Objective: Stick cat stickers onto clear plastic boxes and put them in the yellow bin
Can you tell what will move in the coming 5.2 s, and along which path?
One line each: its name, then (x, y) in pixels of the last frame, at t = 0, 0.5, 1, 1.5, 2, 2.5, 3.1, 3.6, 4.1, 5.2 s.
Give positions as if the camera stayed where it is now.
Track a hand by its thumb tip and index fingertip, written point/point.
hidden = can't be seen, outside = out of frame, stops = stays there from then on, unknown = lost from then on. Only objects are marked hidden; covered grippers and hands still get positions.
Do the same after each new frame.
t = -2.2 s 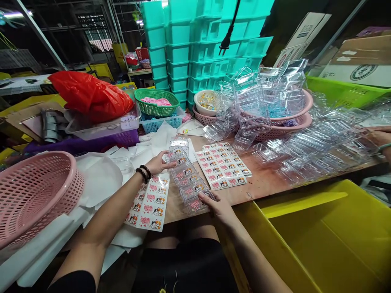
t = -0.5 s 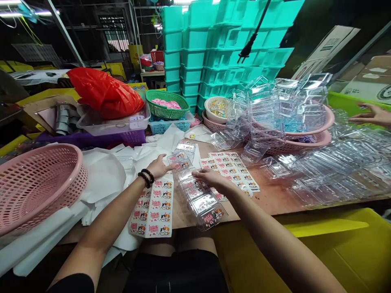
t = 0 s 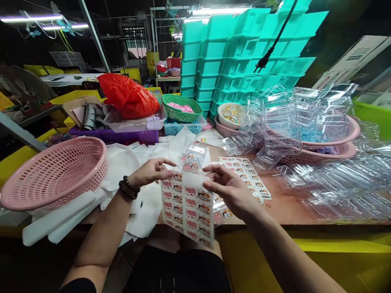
cat sticker sheet: (188, 208) (189, 225) (200, 236) (191, 232) (185, 246) (195, 225) (198, 223) (198, 222) (198, 225) (201, 215)
cat sticker: hidden hidden hidden hidden hidden (213, 172) (197, 183) (198, 183) stops
left hand: (178, 173)/(178, 166) (192, 208)/(190, 202) (194, 221)/(190, 217) (197, 215)/(190, 211) (191, 209)/(183, 220) (186, 194)/(187, 200) (188, 192)/(188, 198) (188, 190)/(188, 197) (189, 192)/(188, 198) (183, 191)/(185, 199)
right hand: (199, 182)/(200, 171) (196, 207)/(204, 212) (199, 220)/(203, 221) (199, 211)/(197, 212) (196, 233)/(177, 228) (212, 167)/(217, 171) (196, 169)/(203, 171) (199, 170)/(203, 171) (198, 171)/(202, 172) (222, 157)/(220, 158)

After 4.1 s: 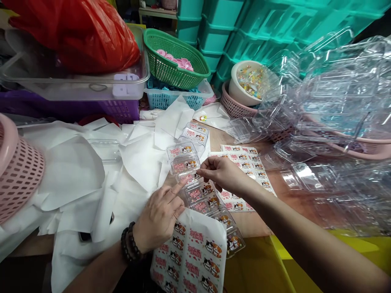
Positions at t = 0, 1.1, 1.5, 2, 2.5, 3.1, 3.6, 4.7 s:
cat sticker sheet: (190, 255) (200, 258) outside outside outside outside outside (223, 285)
single clear plastic box: hidden (236, 139) (234, 175) (224, 175) stops
cat sticker: hidden hidden hidden hidden hidden hidden (321, 265) (243, 185)
left hand: (180, 206)/(179, 214) (171, 219)/(174, 230) (164, 288)/outside outside/(173, 286) outside outside (216, 288)/(212, 281) (228, 218)/(235, 194)
right hand: (196, 171)/(202, 174) (230, 148)/(228, 150) (232, 185)/(230, 194) outside/(232, 280) outside outside (342, 281)/(336, 277) (249, 188)/(252, 190)

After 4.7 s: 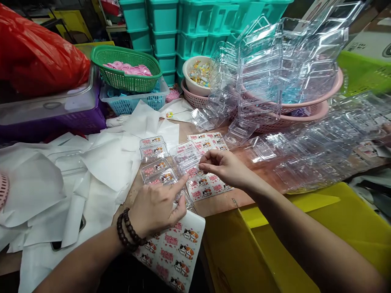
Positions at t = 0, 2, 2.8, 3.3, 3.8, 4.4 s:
cat sticker sheet: (172, 251) outside (140, 291) (139, 281) (141, 258) outside
row of clear boxes with cat stickers: (162, 177) (162, 177) (162, 177) (162, 177) (170, 184) (298, 245)
left hand: (181, 194)/(188, 173) (153, 244)/(154, 231) unknown

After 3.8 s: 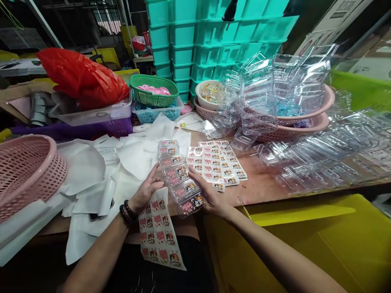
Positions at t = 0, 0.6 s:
cat sticker sheet: (159, 232) outside
row of clear boxes with cat stickers: (181, 185) (312, 257)
left hand: (163, 180)/(158, 161) (310, 256)/(301, 218)
right hand: (193, 195)/(188, 171) (362, 272)/(319, 239)

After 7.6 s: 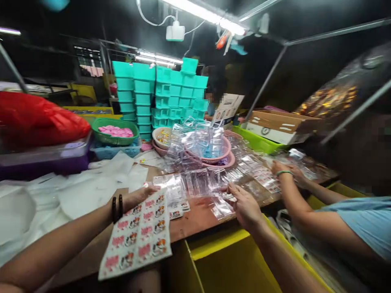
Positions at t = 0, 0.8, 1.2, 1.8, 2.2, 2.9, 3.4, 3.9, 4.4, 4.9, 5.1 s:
cat sticker sheet: (139, 234) (109, 166) (101, 192) (82, 253) (94, 244) (99, 222) (113, 209) (118, 206) (117, 206) (113, 203) (103, 196)
row of clear plastic boxes: (191, 185) (130, 207) (126, 191) stops
left hand: (162, 191)/(164, 197) (116, 152)/(120, 154) (118, 162)/(118, 159) (74, 235)/(88, 218) (98, 220)/(98, 218) (109, 200)/(115, 205) (111, 191)/(111, 190) (112, 192)/(112, 193) (112, 191)/(111, 194) (109, 187)/(110, 188) (100, 180)/(102, 189)
right hand: (228, 183)/(224, 189) (108, 233)/(109, 237) (131, 192)/(141, 190) (89, 238)/(105, 221) (100, 217)/(103, 218) (113, 211)/(101, 212) (111, 167)/(118, 168) (115, 171)/(118, 170) (115, 170)/(118, 170) (114, 170)/(119, 160) (107, 186)/(112, 181)

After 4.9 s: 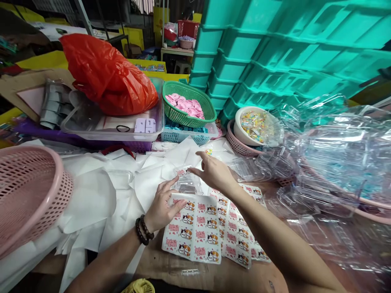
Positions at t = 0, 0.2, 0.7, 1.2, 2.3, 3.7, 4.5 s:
cat sticker sheet: (193, 228) (187, 224) (188, 239) (191, 275) (192, 236) (189, 239) (194, 236)
cat sticker: hidden hidden hidden hidden (182, 176) (180, 160) (189, 179)
left hand: (185, 199)/(184, 198) (180, 194)/(178, 201) (182, 219)/(172, 212) (191, 242)/(184, 236) (188, 215)/(183, 212) (187, 217)/(185, 214) (186, 214)/(182, 213)
right hand: (189, 172)/(193, 157) (194, 215)/(194, 200) (209, 227)/(214, 219) (200, 246)/(206, 240) (185, 177)/(184, 169) (182, 173)/(179, 157) (191, 174)/(198, 177)

